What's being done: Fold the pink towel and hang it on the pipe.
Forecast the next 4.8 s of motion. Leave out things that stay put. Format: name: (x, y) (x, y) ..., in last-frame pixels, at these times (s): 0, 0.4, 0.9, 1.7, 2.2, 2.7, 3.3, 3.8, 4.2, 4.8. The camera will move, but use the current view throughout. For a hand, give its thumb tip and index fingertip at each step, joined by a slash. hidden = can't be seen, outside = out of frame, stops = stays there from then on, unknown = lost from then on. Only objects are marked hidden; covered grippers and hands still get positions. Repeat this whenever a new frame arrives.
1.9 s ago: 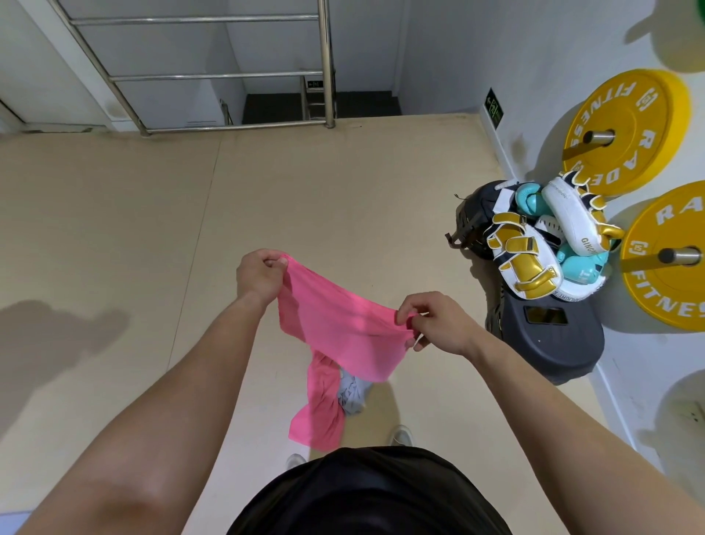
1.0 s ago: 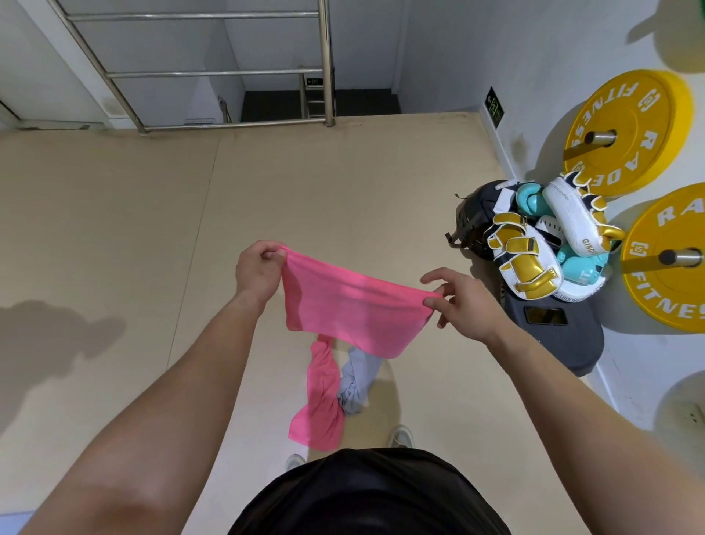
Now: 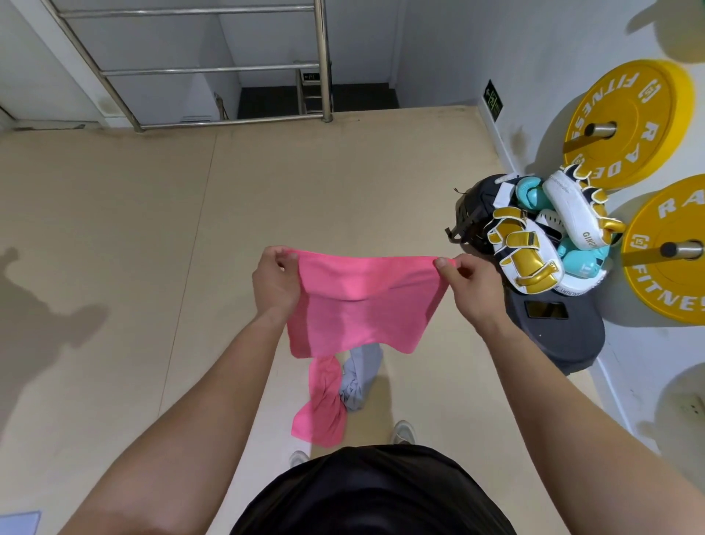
pink towel: (362, 301) (376, 335) (358, 330) (376, 319) (367, 310) (365, 315) (383, 296) (381, 287) (375, 301) (374, 320)
left hand: (290, 254)/(290, 254) (366, 302)/(366, 302) (358, 304)/(363, 300) (346, 318)/(334, 277) (337, 285)/(338, 282) (362, 273)/(364, 273) (377, 314)/(364, 311) (311, 289)/(307, 298) (291, 274)/(287, 285) (366, 286)/(372, 296)
right hand: (440, 258)/(449, 283) (381, 297)/(381, 301) (369, 303)/(364, 320) (390, 295)/(382, 297) (409, 288)/(408, 296) (370, 301)/(370, 269) (385, 235)/(383, 239) (465, 242)/(465, 251) (459, 265)/(458, 277) (382, 305)/(378, 315)

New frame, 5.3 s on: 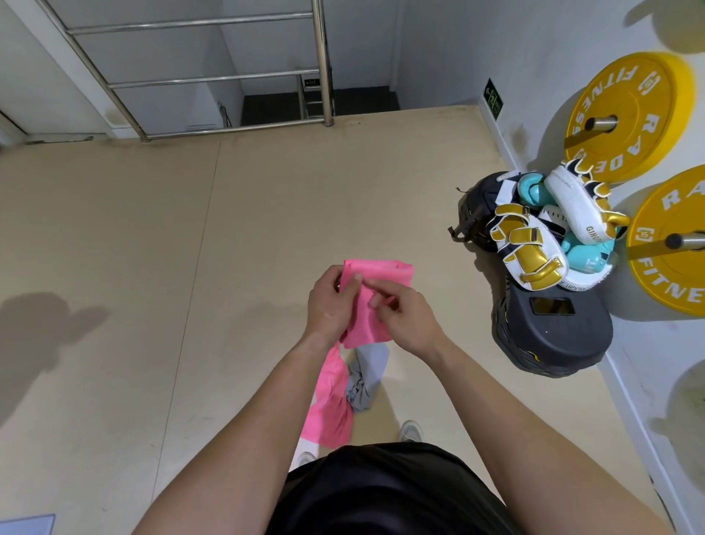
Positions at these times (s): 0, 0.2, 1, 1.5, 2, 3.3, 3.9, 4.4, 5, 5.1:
pink towel: (371, 300) (375, 293) (391, 323) (625, 428) outside hidden hidden hidden hidden hidden
left hand: (358, 276)/(359, 277) (360, 285)/(366, 280) (366, 276)/(356, 282) (622, 362)/(602, 365) outside unknown
right hand: (385, 307)/(361, 288) (388, 308)/(401, 258) (428, 299)/(429, 305) (644, 437)/(657, 448) outside unknown

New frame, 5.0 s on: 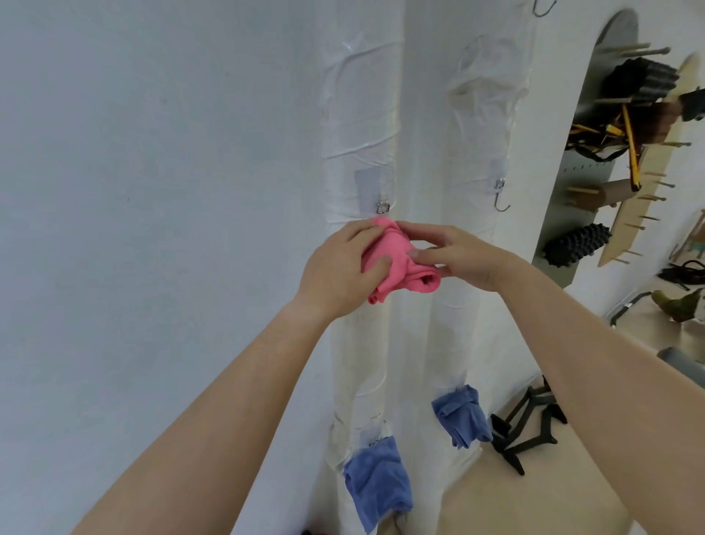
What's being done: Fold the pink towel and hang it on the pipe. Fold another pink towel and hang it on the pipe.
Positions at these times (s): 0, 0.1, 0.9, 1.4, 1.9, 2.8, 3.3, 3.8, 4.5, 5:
left hand: (385, 254)/(386, 222) (387, 264)/(382, 228) (373, 265)/(377, 231) (379, 268)/(380, 229) (381, 252)/(387, 230) (298, 320)/(292, 295) outside unknown
right hand: (408, 259)/(389, 226) (404, 266)/(388, 233) (392, 260)/(388, 223) (403, 255)/(388, 224) (400, 249)/(381, 227) (356, 305)/(336, 297) outside unknown

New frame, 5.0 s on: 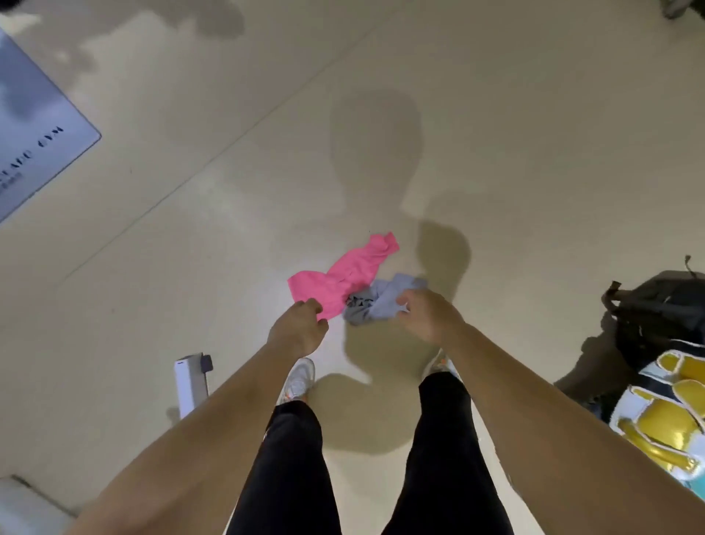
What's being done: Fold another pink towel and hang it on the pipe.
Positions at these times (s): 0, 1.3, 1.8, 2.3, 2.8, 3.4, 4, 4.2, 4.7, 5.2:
pink towel: (345, 276) (340, 287) (376, 302) (350, 409) outside outside outside outside outside outside
left hand: (322, 318)/(318, 306) (356, 284)/(350, 284) (360, 323)/(355, 323) (326, 463)/(319, 473) outside outside outside outside outside outside
right hand: (399, 310)/(400, 304) (379, 272)/(381, 269) (391, 298)/(380, 281) (398, 365)/(392, 366) outside outside outside outside outside outside

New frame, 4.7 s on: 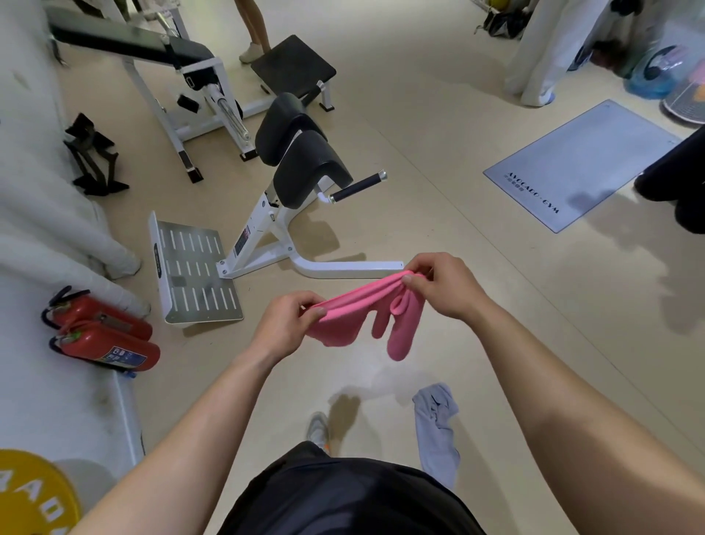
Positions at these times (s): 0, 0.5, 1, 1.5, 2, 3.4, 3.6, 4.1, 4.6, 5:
pink towel: (368, 312) (372, 315) (368, 347) (379, 343) (363, 347) (363, 362) (369, 367) (373, 345) (372, 333) (375, 343)
left hand: (324, 310)/(327, 314) (332, 297)/(333, 297) (361, 302)/(365, 306) (339, 310)/(342, 314) (334, 307)/(338, 313) (372, 327)/(373, 326) (374, 323)/(367, 316) (352, 343)/(356, 342) (287, 347)/(292, 344) (301, 346)/(304, 344)
right hand: (407, 278)/(404, 281) (416, 295)/(403, 283) (370, 307)/(377, 305) (385, 349)/(397, 339) (390, 329)/(397, 334) (376, 325)/(375, 313) (372, 337)/(371, 314) (388, 299)/(371, 293) (441, 289)/(423, 292) (454, 305)/(437, 305)

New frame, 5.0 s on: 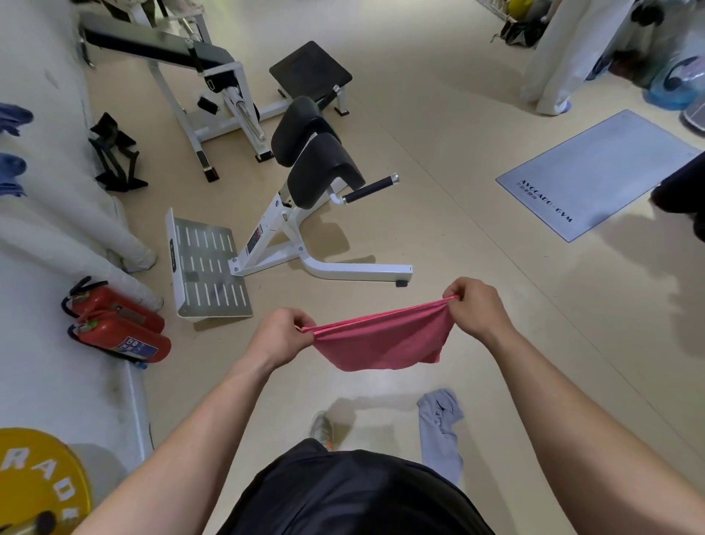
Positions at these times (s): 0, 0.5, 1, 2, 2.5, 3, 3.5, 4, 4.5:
pink towel: (382, 338) (375, 325) (370, 303) (381, 329) (373, 357) (359, 323) (347, 306) (360, 289) (362, 299)
left hand: (311, 338)/(314, 336) (313, 302)/(314, 306) (317, 279)/(316, 283) (361, 344)/(388, 333) (339, 338)/(346, 324) (348, 309)/(351, 284) (346, 328)/(340, 313) (285, 305)/(281, 311) (312, 306)/(305, 303)
right hand: (462, 304)/(444, 303) (464, 310)/(449, 310) (447, 293)/(436, 288) (375, 342)/(380, 333) (395, 329)/(389, 328) (400, 317)/(390, 301) (350, 258)/(347, 266) (432, 237)/(432, 244) (401, 249)/(395, 248)

